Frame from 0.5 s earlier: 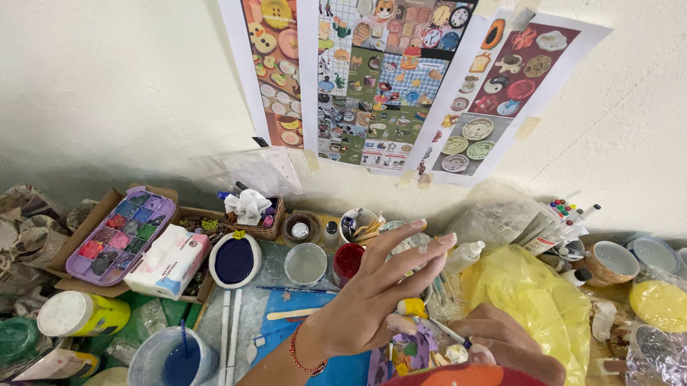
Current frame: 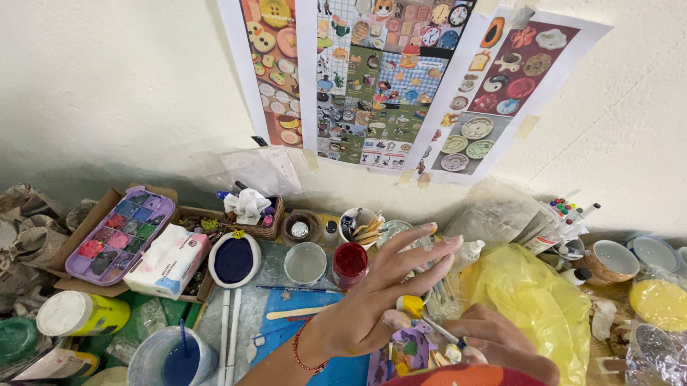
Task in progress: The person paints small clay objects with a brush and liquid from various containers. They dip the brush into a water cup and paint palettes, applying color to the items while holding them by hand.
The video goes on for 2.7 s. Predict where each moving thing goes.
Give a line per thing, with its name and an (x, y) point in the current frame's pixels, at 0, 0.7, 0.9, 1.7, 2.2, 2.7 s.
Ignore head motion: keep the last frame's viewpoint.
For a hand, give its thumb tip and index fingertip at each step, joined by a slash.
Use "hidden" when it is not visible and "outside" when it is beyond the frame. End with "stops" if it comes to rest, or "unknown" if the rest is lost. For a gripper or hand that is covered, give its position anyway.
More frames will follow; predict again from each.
small yellow clay piece: (409, 306) (415, 302) (415, 304) (418, 309) (420, 311) (390, 272)
blue-handled paintbrush: (460, 343) (496, 342) (507, 352) (530, 325) (535, 321) (525, 339)
left hand: (404, 318)/(447, 264) (413, 321)/(448, 254) (428, 329)/(435, 255) (431, 329)/(438, 263) (432, 330)/(439, 262) (373, 256)/(423, 247)
right hand: (460, 347)/(450, 334) (509, 356)/(505, 342) (538, 373)/(533, 343) (511, 312)/(499, 314) (506, 304)/(494, 310) (512, 326)/(521, 318)

